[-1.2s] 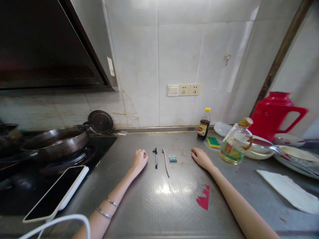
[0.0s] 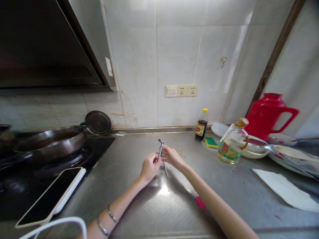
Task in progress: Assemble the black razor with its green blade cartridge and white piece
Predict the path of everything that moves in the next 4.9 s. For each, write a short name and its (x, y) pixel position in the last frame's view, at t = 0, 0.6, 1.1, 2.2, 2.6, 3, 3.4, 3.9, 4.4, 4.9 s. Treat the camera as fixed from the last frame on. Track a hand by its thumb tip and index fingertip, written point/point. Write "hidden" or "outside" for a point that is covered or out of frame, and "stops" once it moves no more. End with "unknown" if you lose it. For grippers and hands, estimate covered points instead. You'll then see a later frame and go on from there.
black and silver razor handle: (160, 151) (168, 154) (164, 163) (169, 157) (172, 154) (169, 151) (166, 151) (157, 145) stops
white toothbrush: (165, 167) (165, 167) (165, 167) (165, 167) (165, 167) (165, 167) (165, 167) (164, 164) (163, 157) (175, 131)
green blade cartridge: (161, 141) (168, 142) (160, 152) (154, 156) (153, 156) (153, 157) (154, 157) (154, 158) (154, 158) hidden
left hand: (160, 158)/(158, 163) (156, 153)/(156, 160) (158, 145)/(164, 147) (154, 145)/(159, 148) (151, 143)/(154, 145) (160, 148)/(161, 149) (169, 157)/(168, 156) (160, 148)/(159, 150) stops
right hand: (164, 146)/(159, 149) (169, 144)/(164, 148) (162, 150)/(162, 159) (167, 147)/(165, 154) (169, 146)/(166, 149) (168, 147)/(167, 146) (166, 148)/(165, 146) (164, 160)/(164, 155) (166, 162)/(163, 157) (180, 139)/(176, 134)

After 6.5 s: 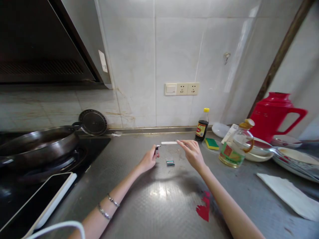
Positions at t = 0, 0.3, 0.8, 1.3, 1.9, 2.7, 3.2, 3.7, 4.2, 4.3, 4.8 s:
white toothbrush: (172, 143) (172, 144) (172, 144) (173, 144) (171, 144) (172, 145) (172, 145) (172, 145) (173, 144) (170, 145) (167, 148)

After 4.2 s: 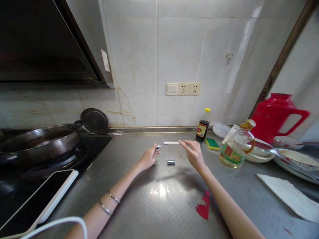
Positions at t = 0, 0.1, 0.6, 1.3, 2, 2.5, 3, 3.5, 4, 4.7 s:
black and silver razor handle: (157, 148) (159, 149) (160, 151) (159, 150) (159, 150) (158, 149) (158, 148) (155, 149) (160, 164) (158, 162)
white toothbrush: (174, 143) (171, 144) (168, 147) (172, 144) (172, 145) (174, 144) (174, 143) (175, 142) (171, 145) (168, 149)
left hand: (156, 153)/(159, 152) (157, 154)/(160, 153) (157, 155)/(161, 153) (157, 154)/(161, 152) (157, 154)/(161, 152) (157, 153)/(160, 152) (157, 153)/(159, 152) (158, 151)/(159, 147) (162, 166)/(161, 160) (160, 165)/(159, 160)
right hand: (187, 147)/(178, 142) (185, 148)/(177, 142) (183, 149)/(175, 144) (185, 149)/(176, 143) (184, 150)/(176, 143) (186, 148)/(178, 142) (186, 148)/(178, 142) (188, 148)/(180, 141) (184, 150)/(175, 144) (180, 154)/(171, 148)

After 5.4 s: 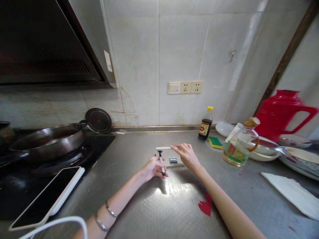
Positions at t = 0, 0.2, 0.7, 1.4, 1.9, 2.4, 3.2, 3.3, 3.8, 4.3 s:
white toothbrush: (167, 148) (171, 147) (172, 146) (169, 147) (170, 146) (175, 141) (171, 152) (172, 153) (173, 152) (171, 165)
left hand: (164, 165)/(163, 159) (163, 164)/(163, 158) (163, 164)/(162, 158) (165, 165)/(164, 159) (164, 164)/(163, 158) (164, 161)/(164, 159) (162, 154)/(164, 162) (162, 154)/(164, 162) (161, 155)/(162, 161) (164, 158)/(162, 164)
right hand: (181, 151)/(172, 146) (183, 152)/(174, 146) (185, 151)/(175, 145) (184, 151)/(174, 145) (184, 151)/(174, 145) (186, 148)/(179, 141) (182, 162)/(176, 155) (183, 163)/(177, 155) (184, 163)/(179, 155) (174, 174)/(171, 175)

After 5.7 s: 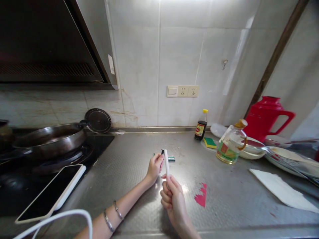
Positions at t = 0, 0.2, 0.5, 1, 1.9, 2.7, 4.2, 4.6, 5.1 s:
white toothbrush: (167, 167) (169, 164) (171, 161) (171, 161) (164, 166) (164, 167) (167, 168) stops

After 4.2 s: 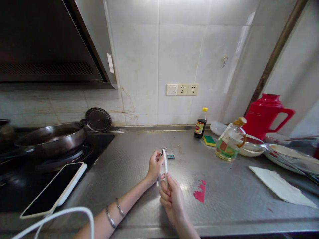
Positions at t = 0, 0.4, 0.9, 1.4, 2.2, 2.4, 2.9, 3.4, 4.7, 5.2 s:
black and silver razor handle: (161, 155) (162, 155) (161, 154) (160, 157) (159, 161) (159, 162) (158, 162) (159, 162) (157, 149) (159, 150)
white toothbrush: (166, 165) (169, 165) (168, 165) (179, 154) (167, 149) (167, 149) (169, 150) (170, 150) (173, 146) (171, 149)
left hand: (166, 155)/(162, 158) (165, 154)/(162, 157) (164, 153)/(163, 158) (163, 151)/(164, 154) (162, 155)/(162, 158) (162, 156)/(162, 159) (162, 155)/(162, 159) (162, 153)/(162, 159) (160, 149)/(162, 149) (162, 151)/(164, 149)
right hand: (169, 171)/(165, 177) (171, 171)/(167, 175) (172, 172)/(167, 176) (182, 164)/(179, 162) (170, 149)/(170, 151) (170, 149)/(170, 151) (172, 151)/(171, 154) (173, 150)/(173, 154) (177, 147)/(175, 148) (176, 150)/(174, 152)

